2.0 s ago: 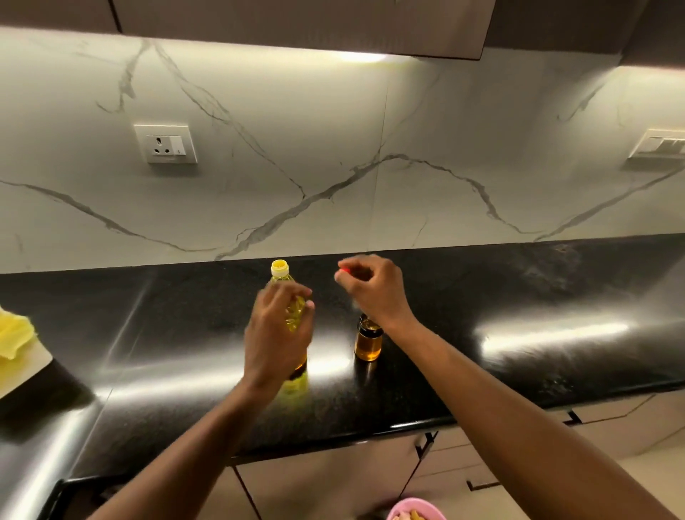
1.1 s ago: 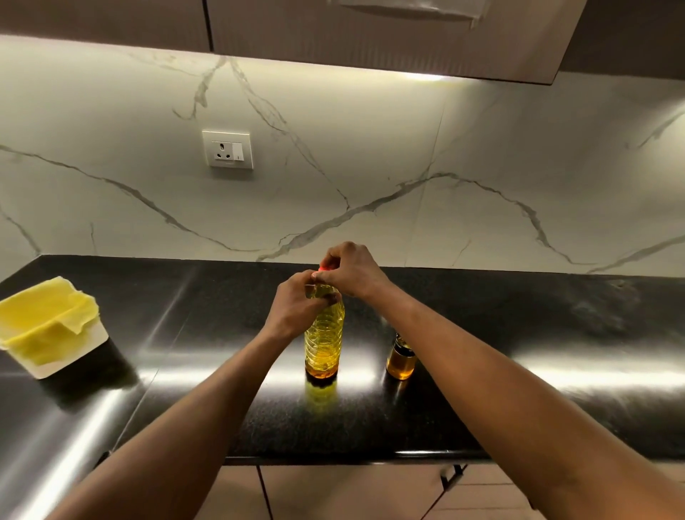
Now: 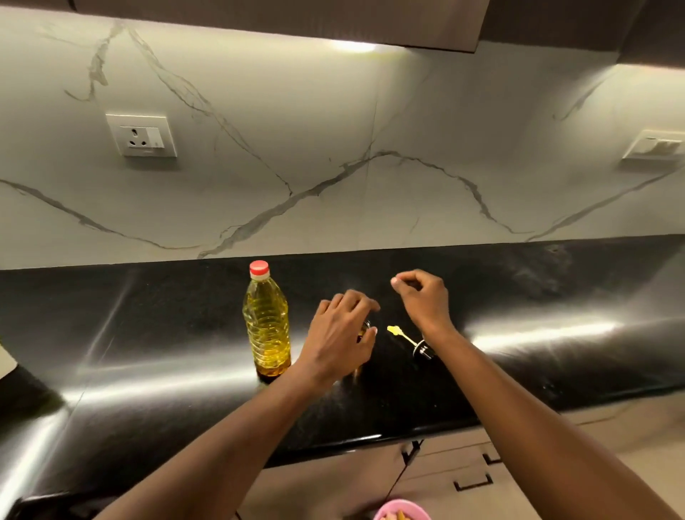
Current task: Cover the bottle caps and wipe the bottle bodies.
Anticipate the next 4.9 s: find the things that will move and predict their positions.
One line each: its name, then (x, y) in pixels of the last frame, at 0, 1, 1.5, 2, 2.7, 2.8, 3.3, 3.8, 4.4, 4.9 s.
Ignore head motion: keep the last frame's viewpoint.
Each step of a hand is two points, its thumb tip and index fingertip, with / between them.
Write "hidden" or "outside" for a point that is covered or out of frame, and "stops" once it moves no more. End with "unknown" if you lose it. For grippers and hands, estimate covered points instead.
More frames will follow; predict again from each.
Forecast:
black lid with yellow brush: (422, 348) (434, 330) (384, 306) (359, 325) stops
left hand: (376, 329)/(377, 307) (374, 361)/(369, 346) (372, 348)/(334, 317) (376, 344)/(354, 323) (376, 346)/(346, 315) (377, 343)/(346, 304) (267, 225)/(242, 171) (10, 281)/outside outside outside
right hand: (396, 280)/(395, 279) (439, 333)/(440, 331) (382, 302)/(379, 290) (362, 316)/(353, 306) (346, 316)/(366, 309) (353, 301)/(359, 284) (282, 213)/(287, 165) (31, 258)/(7, 194) outside outside

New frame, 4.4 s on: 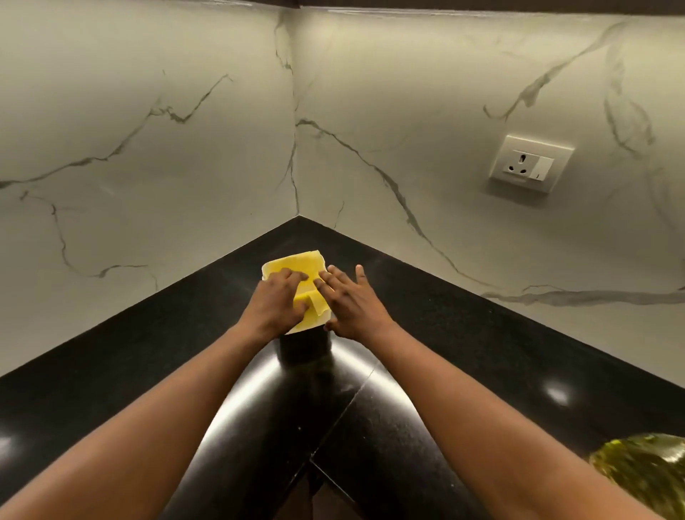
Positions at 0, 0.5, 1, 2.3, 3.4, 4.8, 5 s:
tall plastic oil bottle: (648, 472) (648, 472) (648, 472) (648, 472) (624, 514) (615, 497) (612, 494)
yellow wiping cloth: (314, 303) (315, 295) (356, 292) (667, 504) outside outside outside
left hand: (308, 303)/(303, 276) (300, 302)/(303, 285) (356, 280)/(361, 268) (676, 489)/(662, 462) outside outside outside
right hand: (328, 323)/(318, 277) (327, 269)/(323, 260) (368, 263)/(358, 266) outside outside outside outside

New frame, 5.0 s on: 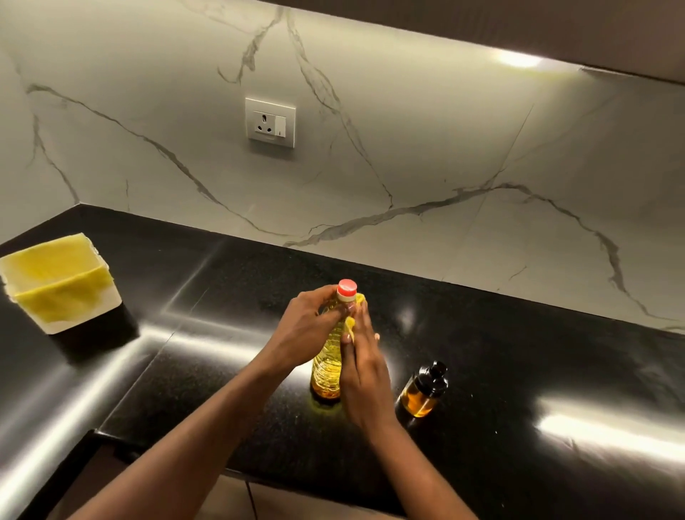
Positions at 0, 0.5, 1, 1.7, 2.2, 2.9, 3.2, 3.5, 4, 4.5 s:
tall plastic oil bottle: (331, 350) (331, 349) (321, 354) (327, 345) (323, 343) (317, 339) (318, 336) (323, 338) stops
yellow wiping cloth: (354, 316) (360, 313) (350, 322) (351, 319) (347, 324) (345, 298) stops
left hand: (347, 303)/(357, 296) (345, 306)/(358, 299) (351, 309)/(347, 301) (349, 307)/(350, 292) (344, 304)/(348, 292) stops
right hand: (344, 334)/(356, 300) (359, 312)/(344, 302) (330, 340)/(356, 310) (347, 326)/(355, 305) (335, 331)/(357, 310) (329, 317)/(350, 291) (327, 319)/(346, 290) (344, 283)/(348, 275) (340, 314)/(354, 296) (343, 311)/(353, 291)

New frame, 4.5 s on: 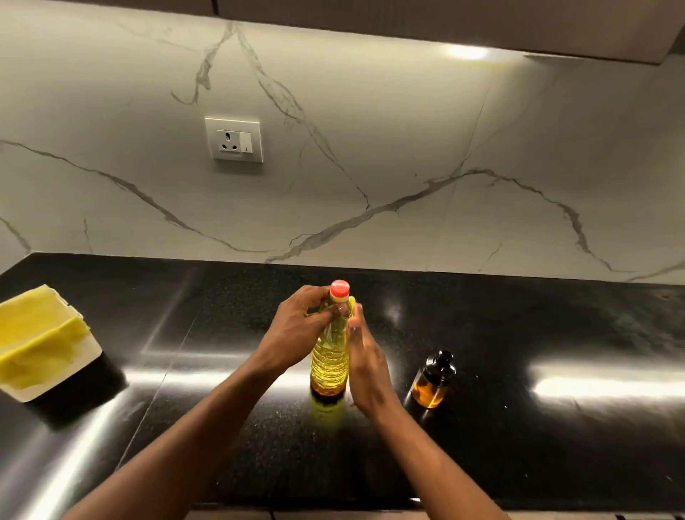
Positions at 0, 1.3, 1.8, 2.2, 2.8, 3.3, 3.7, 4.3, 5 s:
yellow wiping cloth: (351, 308) hidden (342, 345) hidden hidden hidden hidden hidden (345, 295)
right hand: (350, 318)/(353, 296) (343, 307)/(338, 285) (337, 352)/(350, 328) (347, 297)/(335, 283) (348, 292)/(345, 280) (354, 279)/(323, 289) (343, 306)/(343, 283) (348, 281)/(319, 291) (347, 295)/(346, 283)

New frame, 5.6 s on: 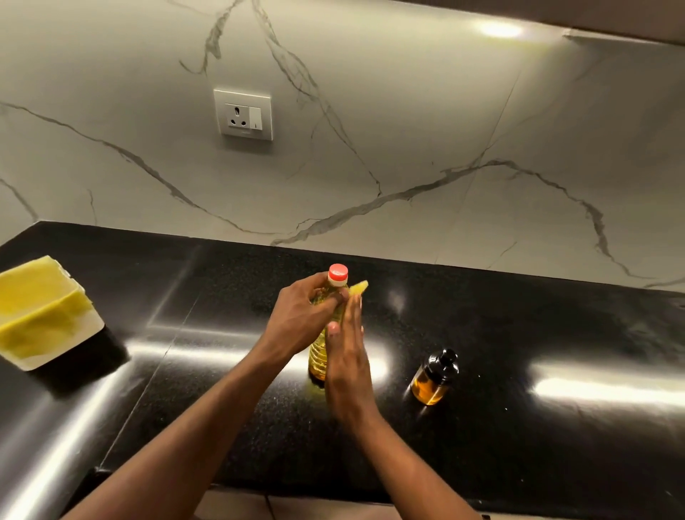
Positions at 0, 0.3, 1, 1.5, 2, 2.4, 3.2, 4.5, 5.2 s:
yellow wiping cloth: (355, 292) (353, 301) hidden hidden hidden (340, 311) (345, 337) (341, 357) (339, 358)
left hand: (346, 292)/(347, 282) (345, 291)/(350, 283) (340, 291)/(341, 277) (341, 295)/(343, 283) (338, 293)/(344, 280) (343, 297)/(343, 279) (349, 324)/(328, 295) (354, 346)/(325, 301) (351, 338)/(328, 306)
right hand: (332, 323)/(354, 293) (344, 312)/(358, 289) (346, 294)/(350, 272) (348, 300)/(350, 277) (344, 290)/(341, 269) (343, 306)/(346, 283) (354, 319)/(343, 309) (339, 365)/(337, 341) (347, 341)/(329, 336)

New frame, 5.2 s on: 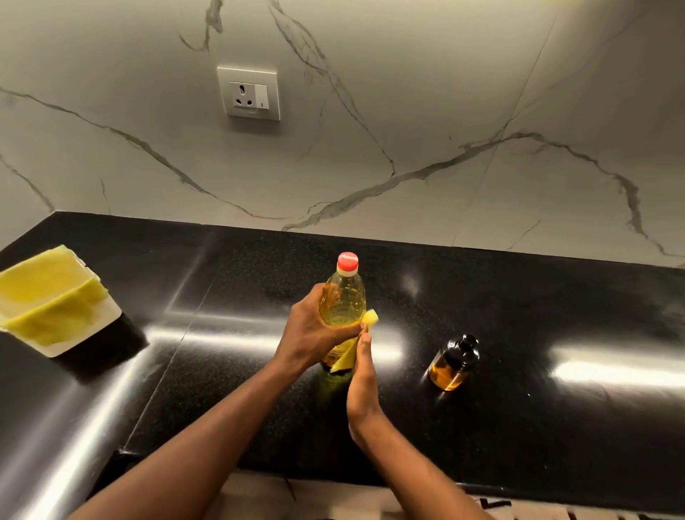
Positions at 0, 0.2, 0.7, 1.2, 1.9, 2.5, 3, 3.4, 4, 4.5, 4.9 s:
yellow wiping cloth: (353, 345) (356, 347) (367, 338) (352, 341) (357, 341) (354, 344) (351, 352) (355, 344) (352, 351) (352, 348) (345, 358)
left hand: (365, 325)/(341, 292) (362, 327)/(342, 291) (357, 337)/(338, 281) (359, 322)/(330, 293) (354, 327)/(336, 294) (354, 326)/(335, 291) (365, 323)/(334, 297) (359, 327)/(331, 290) (360, 325)/(335, 299) (363, 327)/(340, 299) (359, 326)/(325, 296)
right hand: (362, 328)/(343, 323) (375, 319)/(341, 322) (390, 299)/(355, 305) (361, 319)/(348, 310) (375, 302)/(343, 307) (367, 319)/(342, 316) (369, 328)/(341, 330) (380, 311)/(346, 313) (375, 309)/(336, 321) (373, 306)/(340, 312) (364, 340)/(351, 326)

